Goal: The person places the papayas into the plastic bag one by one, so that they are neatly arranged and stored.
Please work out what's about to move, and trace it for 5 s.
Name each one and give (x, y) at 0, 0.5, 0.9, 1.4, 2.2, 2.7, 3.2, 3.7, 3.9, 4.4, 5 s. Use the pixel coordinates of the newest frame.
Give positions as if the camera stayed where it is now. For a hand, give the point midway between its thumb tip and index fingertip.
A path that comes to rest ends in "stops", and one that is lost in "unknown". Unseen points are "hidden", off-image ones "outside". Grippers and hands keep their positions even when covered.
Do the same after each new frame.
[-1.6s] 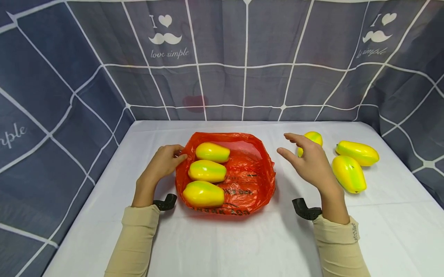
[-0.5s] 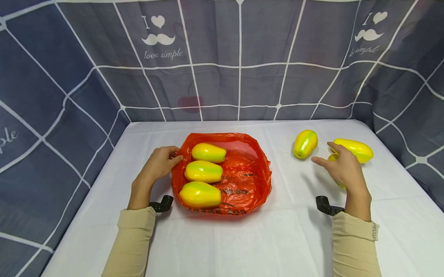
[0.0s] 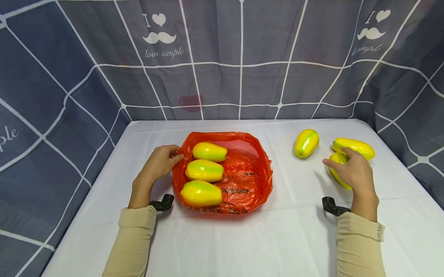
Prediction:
yellow-green papaya: (342, 170) (338, 169) (336, 167) (334, 166) (321, 158) (314, 149) (294, 148) (267, 147) (255, 147) (240, 157) (233, 154)
right hand: (336, 154) (334, 156) (331, 156) (330, 155) (319, 151) (312, 142) (291, 146) (265, 147) (254, 148) (236, 158) (228, 154)

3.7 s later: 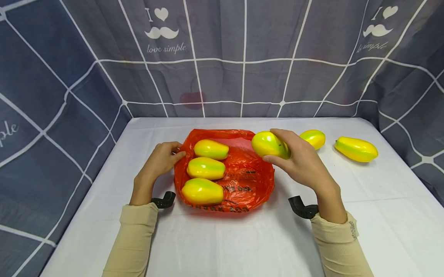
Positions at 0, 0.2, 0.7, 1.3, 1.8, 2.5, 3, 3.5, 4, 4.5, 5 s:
yellow-green papaya: (271, 145) (259, 146) (243, 156) (236, 153) (241, 153) (242, 155) (242, 153) stops
right hand: (268, 145) (256, 146) (239, 156) (230, 152) (236, 152) (238, 154) (238, 151) (237, 154) (236, 153) (248, 143) (255, 145)

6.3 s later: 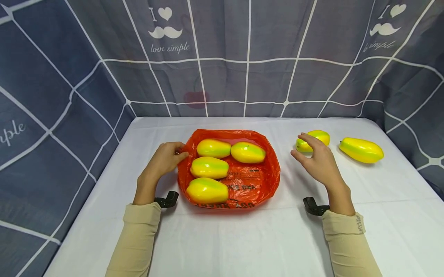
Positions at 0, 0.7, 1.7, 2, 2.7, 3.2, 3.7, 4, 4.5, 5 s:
yellow-green papaya: (313, 141) (313, 141) (311, 142) (311, 142) (310, 144) (310, 144) (310, 144) (310, 146) (309, 149) (299, 145)
right hand: (296, 144) (300, 146) (307, 138) (305, 142) (304, 143) (305, 143) (305, 144) (305, 145) (305, 147) (294, 143)

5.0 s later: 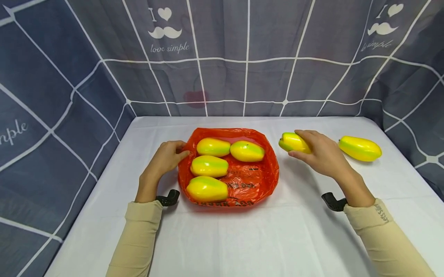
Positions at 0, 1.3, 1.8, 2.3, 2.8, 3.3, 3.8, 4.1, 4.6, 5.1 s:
yellow-green papaya: (297, 144) (242, 162) (248, 166) (247, 166) (246, 168) stops
right hand: (293, 142) (235, 162) (241, 169) (242, 170) (243, 170) (246, 169) (246, 169) (246, 169) (246, 166) (249, 165)

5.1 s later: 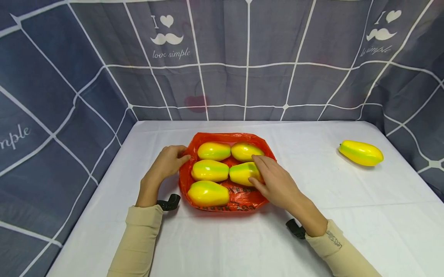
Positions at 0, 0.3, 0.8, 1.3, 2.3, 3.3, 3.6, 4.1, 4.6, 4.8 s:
yellow-green papaya: (361, 153) (361, 153) (361, 153) (361, 153) (359, 152) (358, 154) (358, 154) (357, 155) (356, 156) (352, 156)
right hand: (250, 169) (256, 171) (283, 169) (318, 163) (359, 144) (358, 149) (357, 149) (358, 150) (356, 152) (350, 153)

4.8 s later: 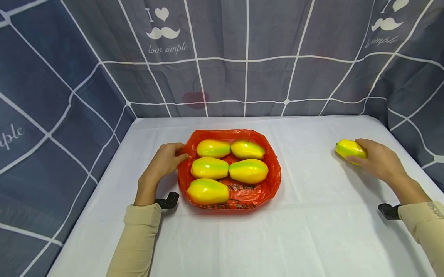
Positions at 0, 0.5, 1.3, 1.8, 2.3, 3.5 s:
yellow-green papaya: (354, 152) (339, 158) (312, 177) (269, 183) (248, 186) (249, 192)
right hand: (353, 149) (337, 157) (311, 178) (268, 184) (244, 188) (246, 193)

